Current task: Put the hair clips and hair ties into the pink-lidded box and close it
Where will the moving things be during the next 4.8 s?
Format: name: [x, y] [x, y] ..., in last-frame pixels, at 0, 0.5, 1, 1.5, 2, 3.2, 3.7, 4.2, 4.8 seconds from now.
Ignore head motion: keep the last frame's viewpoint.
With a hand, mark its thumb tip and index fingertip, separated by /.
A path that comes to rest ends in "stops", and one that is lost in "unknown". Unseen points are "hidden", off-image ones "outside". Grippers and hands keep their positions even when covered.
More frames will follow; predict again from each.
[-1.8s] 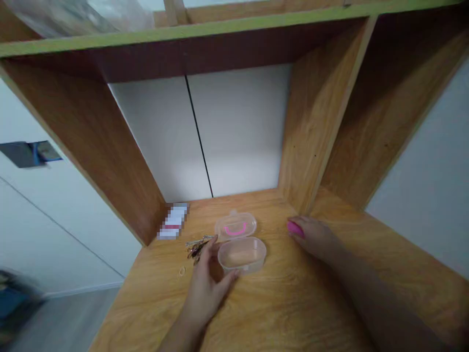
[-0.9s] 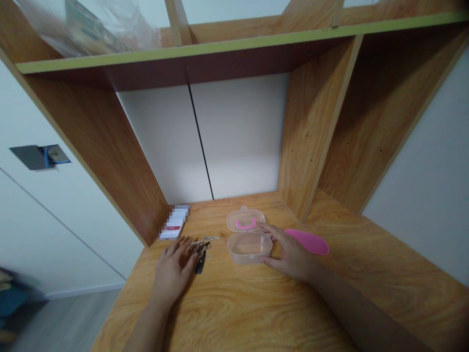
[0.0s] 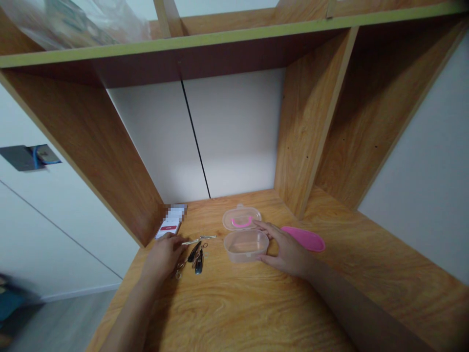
clear plastic box with hinged lid and pink handle: [245, 242] [246, 240] [241, 243] [242, 248] [237, 249] stops
silver hair clips: [198, 240] [213, 237] [201, 232] [241, 254] [233, 255] stops
black hair clips: [197, 257] [197, 257] [197, 257] [197, 257] [197, 257] [203, 264] [205, 264] [204, 269] [225, 250]
left hand: [184, 242]/[186, 242] [209, 236]/[208, 242] [196, 236]/[198, 238] [239, 254]/[234, 255] [197, 238]/[199, 236] [195, 260]/[201, 260] [197, 266]/[205, 259] [199, 268]/[206, 265] [221, 251]/[222, 249]
right hand: [261, 257]/[254, 222] [262, 256]/[257, 216] [256, 261]/[252, 221] [253, 266]/[250, 222] [253, 265]/[250, 222] [253, 263]/[251, 222] [253, 263]/[251, 222] [254, 264]/[251, 222] [252, 268]/[249, 223]

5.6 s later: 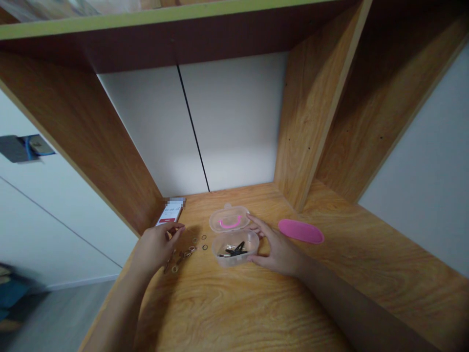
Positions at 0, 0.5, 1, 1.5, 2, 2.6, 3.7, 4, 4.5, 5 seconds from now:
rose-gold hair clips: [185, 255] [185, 255] [187, 252] [184, 255] [189, 246] [222, 242] [231, 248] stops
left hand: [184, 228]/[183, 229] [175, 255]/[172, 259] [186, 255]/[187, 255] [188, 255]/[189, 252] [186, 251]/[186, 245] [234, 244]/[236, 244] [185, 238]/[188, 239] [188, 249]/[190, 248] [205, 253]/[204, 236] [235, 262]/[214, 222]
right hand: [251, 258]/[249, 214] [252, 256]/[250, 213] [252, 256]/[252, 213] [252, 255]/[252, 212] [252, 256]/[251, 213] [251, 258]/[248, 214] [252, 256]/[250, 213] [253, 255]/[252, 213] [251, 256]/[250, 214] [268, 243]/[258, 212]

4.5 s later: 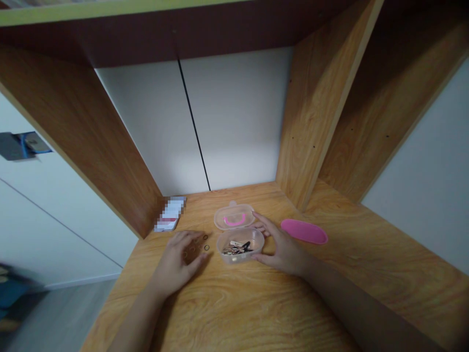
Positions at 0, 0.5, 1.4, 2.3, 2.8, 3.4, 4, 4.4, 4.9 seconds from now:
pink oval insert tray: [304, 231] [304, 231] [252, 240] [242, 246] [241, 244] stops
left hand: [207, 253]/[206, 236] [238, 263]/[216, 221] [235, 263]/[218, 223] [237, 266]/[229, 233] [237, 264]/[227, 231] [236, 264]/[225, 228] [235, 264]/[230, 231] [235, 263]/[230, 233] [233, 261]/[234, 237]
right hand: [254, 256]/[254, 214] [272, 244]/[261, 212] [255, 257]/[248, 226] [251, 259]/[238, 239] [250, 260]/[243, 255] [248, 260]/[245, 259] [246, 265]/[244, 263] [245, 265]/[242, 261] [256, 255]/[256, 253]

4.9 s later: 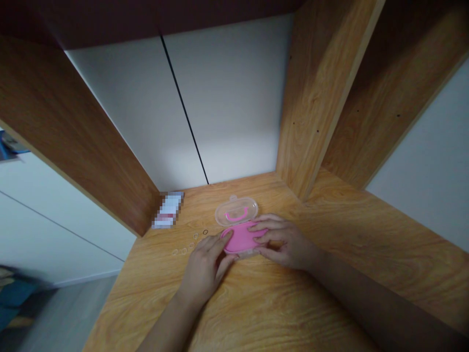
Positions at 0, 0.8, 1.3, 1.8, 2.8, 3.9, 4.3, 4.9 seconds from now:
small black hair ties: [205, 233] [205, 233] [205, 233] [203, 235] [206, 232] [229, 232] stops
left hand: [234, 256]/[234, 232] [187, 238]/[189, 236] [207, 244]/[206, 242] [203, 239]/[206, 239] [204, 234]/[207, 227] [213, 219]/[218, 216] [194, 235]/[196, 235] [195, 232]/[195, 235]
right hand: [257, 249]/[257, 247] [258, 241]/[257, 236] [257, 241]/[255, 237] [257, 241]/[255, 237] [256, 241]/[255, 237] [256, 243]/[251, 232] [256, 243]/[251, 232] [255, 244]/[249, 227]

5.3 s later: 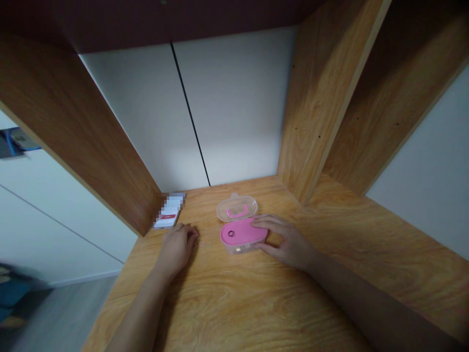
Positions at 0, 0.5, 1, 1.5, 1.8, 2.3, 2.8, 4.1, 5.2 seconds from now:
small pale blue hair tie: hidden [209, 242] [210, 244] [205, 240] [216, 238] [244, 231] [241, 234] stops
small cream hair tie: hidden hidden hidden hidden hidden hidden [197, 248] [194, 241] [215, 236]
left hand: [194, 233]/[194, 238] [209, 242]/[209, 246] [208, 243]/[209, 244] [204, 237]/[205, 245] [215, 235]/[216, 239] [244, 231]/[246, 238] [200, 228]/[201, 225] [194, 244]/[197, 245] [212, 232]/[213, 233]

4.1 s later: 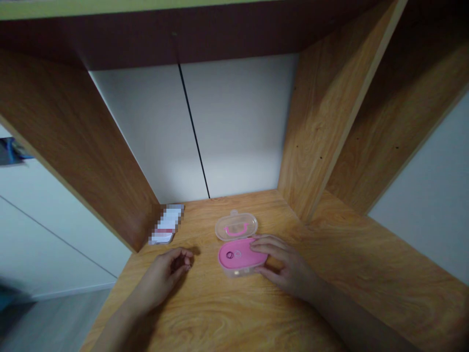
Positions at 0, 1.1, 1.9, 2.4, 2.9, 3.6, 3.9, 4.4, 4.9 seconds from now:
clear plastic box with hinged lid and pink handle: [241, 254] [242, 257] [245, 259] [243, 257] [242, 256] [241, 257] [239, 262] [230, 281] [239, 282]
small cream hair tie: [190, 261] [212, 259] [249, 257] stops
small pale yellow hair tie: hidden hidden hidden hidden [175, 269] [171, 269] [172, 273] [210, 268] hidden
left hand: [190, 264]/[193, 265] [209, 253]/[211, 254] [218, 233]/[223, 233] [183, 277]/[185, 268] [180, 271]/[176, 275] [174, 272]/[172, 268] [175, 274]/[171, 280] [210, 271]/[213, 277] [251, 263]/[254, 277]
right hand: [258, 269]/[251, 251] [258, 270]/[251, 251] [260, 275]/[254, 246] [259, 272]/[253, 245] [259, 271]/[252, 244] [260, 273]/[251, 244] [260, 279]/[248, 248] [252, 306]/[241, 260] [254, 298]/[247, 244]

